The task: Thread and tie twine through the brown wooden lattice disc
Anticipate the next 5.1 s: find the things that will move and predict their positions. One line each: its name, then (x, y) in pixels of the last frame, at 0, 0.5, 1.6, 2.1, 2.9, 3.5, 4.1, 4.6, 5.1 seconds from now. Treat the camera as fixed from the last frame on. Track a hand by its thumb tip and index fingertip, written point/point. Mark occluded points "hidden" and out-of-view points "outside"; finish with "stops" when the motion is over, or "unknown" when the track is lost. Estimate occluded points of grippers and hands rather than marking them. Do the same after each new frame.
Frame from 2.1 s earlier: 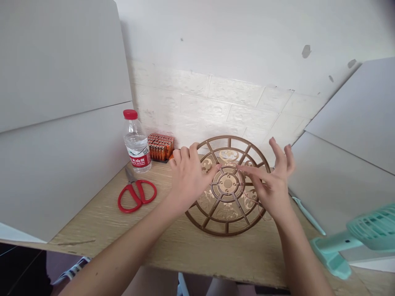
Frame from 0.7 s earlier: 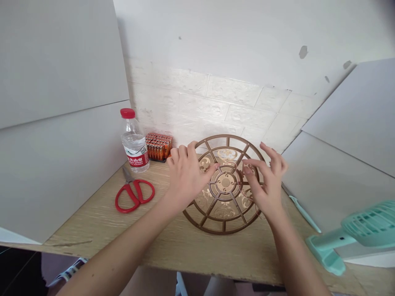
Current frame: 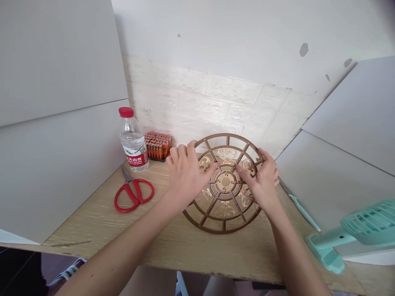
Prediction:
brown wooden lattice disc: (225, 183) (225, 184) (225, 184) (224, 184) (224, 183) (225, 182) (224, 183) (222, 184) (218, 187)
left hand: (217, 163)/(194, 144) (217, 164)/(195, 144) (216, 164)/(194, 144) (216, 164)/(194, 145) (215, 164)/(194, 144) (216, 163)/(193, 143) (216, 163)/(194, 144) (222, 165)/(193, 139) (225, 168)/(198, 136)
right hand: (237, 168)/(258, 151) (238, 167)/(258, 153) (238, 169)/(255, 156) (236, 170)/(254, 157) (237, 169)/(254, 156) (241, 168)/(257, 155) (237, 170)/(256, 156) stops

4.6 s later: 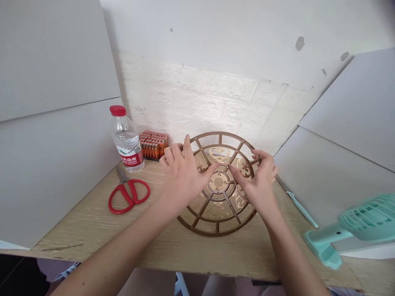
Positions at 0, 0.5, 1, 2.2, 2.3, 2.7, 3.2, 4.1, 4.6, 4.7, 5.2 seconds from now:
brown wooden lattice disc: (218, 183) (213, 186) (213, 185) (206, 180) stops
left hand: (217, 163)/(187, 137) (220, 166)/(192, 134) (220, 166)/(193, 134) (212, 162)/(181, 131) (212, 162)/(182, 132) (210, 161)/(179, 130) (210, 162)/(178, 129) (212, 163)/(182, 130) (211, 162)/(183, 132) stops
right hand: (231, 168)/(252, 153) (228, 172)/(249, 154) (228, 171)/(249, 153) (229, 182)/(232, 184) (226, 186)/(231, 188) (229, 179)/(230, 182) (227, 179)/(227, 178) (228, 178)/(226, 178) (226, 178)/(228, 182) stops

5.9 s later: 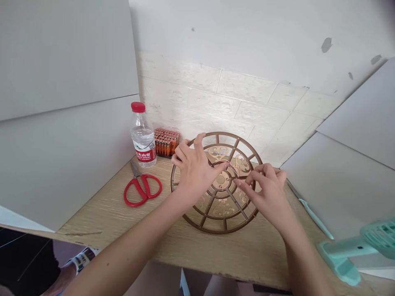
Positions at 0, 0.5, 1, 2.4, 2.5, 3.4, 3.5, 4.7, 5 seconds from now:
thin beige twine: (238, 179) (239, 176) (240, 175) (239, 184) (239, 187) (247, 216) stops
right hand: (238, 180)/(247, 188) (241, 180)/(240, 179) (240, 178)/(241, 182) (240, 175)/(238, 189) (242, 175)/(240, 189) (245, 183)/(240, 181) (244, 183)/(240, 182) (240, 180)/(239, 184) (238, 178)/(240, 180)

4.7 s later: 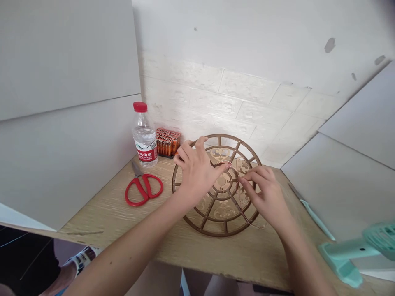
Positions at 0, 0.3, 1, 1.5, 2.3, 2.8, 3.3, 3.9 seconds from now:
right hand: (242, 180)/(241, 184) (240, 178)/(242, 181) (241, 177)/(258, 160) stops

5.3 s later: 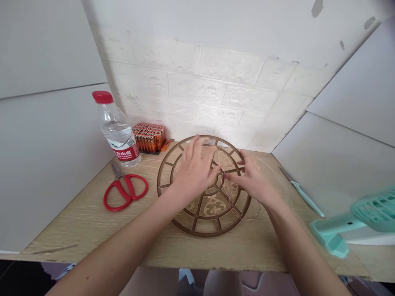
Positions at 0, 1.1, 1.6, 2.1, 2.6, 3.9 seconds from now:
left hand: (218, 165)/(215, 151) (216, 179)/(223, 180) (216, 175)/(225, 179) (216, 178)/(225, 177) (220, 181)/(224, 179) (230, 191)/(228, 193)

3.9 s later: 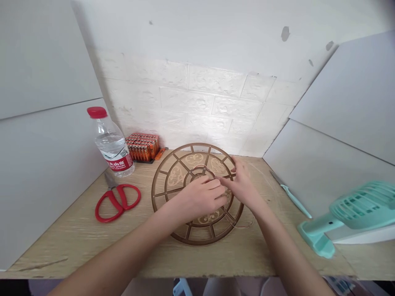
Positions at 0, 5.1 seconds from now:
left hand: (219, 197)/(218, 200) (198, 214)/(201, 198)

